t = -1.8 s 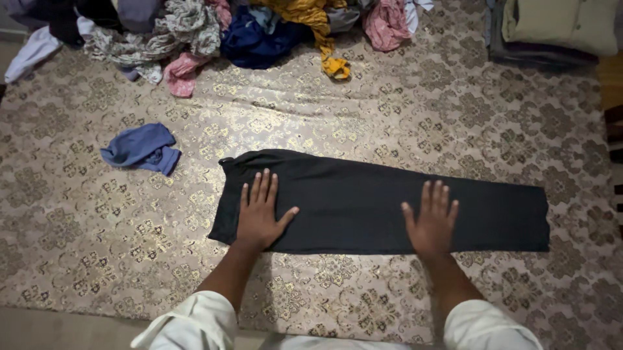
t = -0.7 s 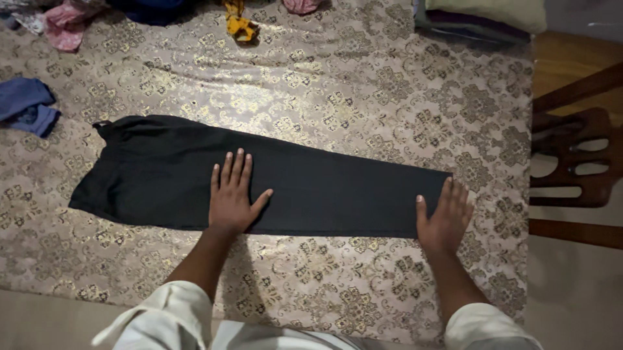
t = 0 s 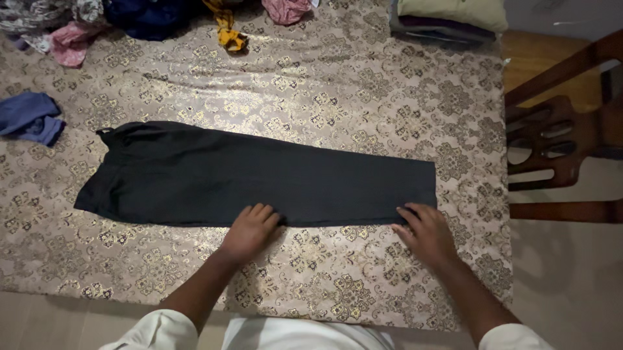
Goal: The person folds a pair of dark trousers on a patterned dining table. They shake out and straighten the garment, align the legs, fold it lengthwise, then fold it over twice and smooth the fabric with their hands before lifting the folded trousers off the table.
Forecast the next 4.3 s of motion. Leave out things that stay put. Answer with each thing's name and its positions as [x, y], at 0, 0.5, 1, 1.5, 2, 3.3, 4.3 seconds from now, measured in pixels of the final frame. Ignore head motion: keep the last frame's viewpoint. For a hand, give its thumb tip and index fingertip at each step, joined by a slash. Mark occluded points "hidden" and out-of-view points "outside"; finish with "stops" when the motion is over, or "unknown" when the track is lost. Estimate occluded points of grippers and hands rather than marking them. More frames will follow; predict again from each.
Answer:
left hand: [281, 231]/[277, 217] [279, 231]/[276, 215] [305, 222]/[305, 207] [263, 230]/[260, 212] [250, 231]/[246, 223] [249, 243]/[246, 229] [308, 194]/[289, 159]
right hand: [396, 231]/[402, 210] [411, 217]/[407, 199] [412, 208]/[414, 195] [428, 221]/[431, 215] [431, 223]/[434, 219] [433, 244]/[436, 245] [383, 187]/[399, 160]

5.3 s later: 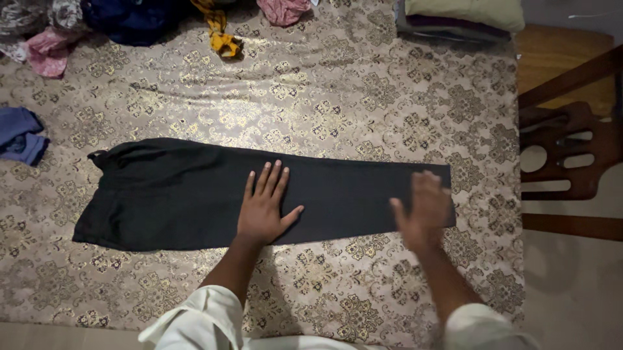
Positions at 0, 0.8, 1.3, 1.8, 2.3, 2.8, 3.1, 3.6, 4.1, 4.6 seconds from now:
dark trousers: [261, 196] [261, 196] [255, 199] [251, 203] [218, 203] [211, 196] [213, 197] stops
left hand: [301, 208]/[285, 168] [302, 206]/[286, 166] [300, 208]/[284, 168] [296, 199]/[286, 183] [305, 182]/[297, 173] [242, 194]/[228, 181] [229, 192]/[216, 178] [207, 196]/[194, 183] [197, 197]/[185, 188] [202, 196]/[190, 184]
right hand: [393, 200]/[420, 174] [434, 206]/[457, 198] [430, 204]/[446, 208] [435, 198]/[457, 193] [280, 227]/[288, 209] [256, 224]/[267, 197] [261, 218]/[287, 190] [261, 226]/[285, 196] [250, 231]/[273, 203] [263, 214]/[286, 190]

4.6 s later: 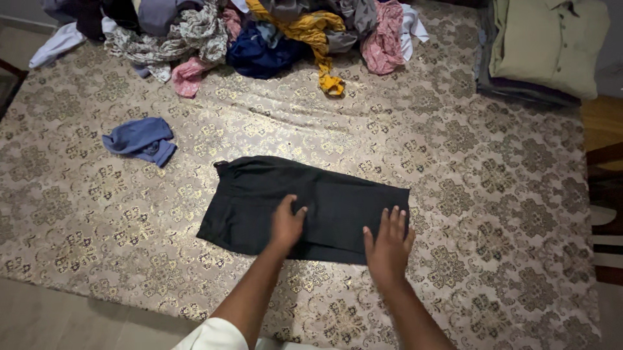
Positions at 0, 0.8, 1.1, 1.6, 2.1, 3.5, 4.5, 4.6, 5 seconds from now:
left hand: [305, 208]/[294, 196] [335, 210]/[325, 201] [319, 208]/[312, 199] [324, 205]/[322, 201] [330, 201]/[316, 194] [323, 205]/[311, 190] [241, 216]/[213, 213] [240, 216]/[219, 213] [259, 205]/[243, 191]
right hand: [366, 229]/[388, 210] [443, 237]/[454, 224] [392, 240]/[411, 215] [403, 257]/[412, 224] [374, 254]/[409, 221] [411, 253]/[426, 234] [387, 215]/[410, 193] [386, 214]/[410, 193] [374, 220]/[378, 210]

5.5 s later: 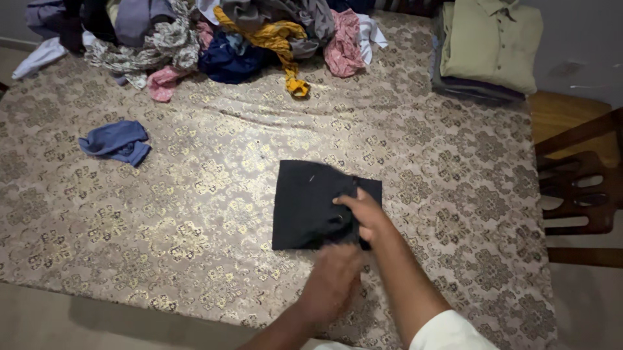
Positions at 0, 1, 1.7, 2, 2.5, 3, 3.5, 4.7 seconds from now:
dark trousers: [319, 206] [333, 207] [333, 205] [340, 220] [359, 207] [366, 221] [368, 246] outside
left hand: [357, 274]/[366, 253] [324, 283]/[332, 261] [300, 197]/[281, 186] [309, 235]/[305, 241] [332, 224]/[317, 237] [337, 221]/[333, 225] [329, 244]/[334, 230] outside
right hand: [333, 198]/[334, 187] [365, 211]/[375, 189] [357, 215]/[386, 212] [368, 197]/[378, 184] [382, 210]/[409, 200] [391, 228]/[390, 231] [402, 267]/[402, 241] outside

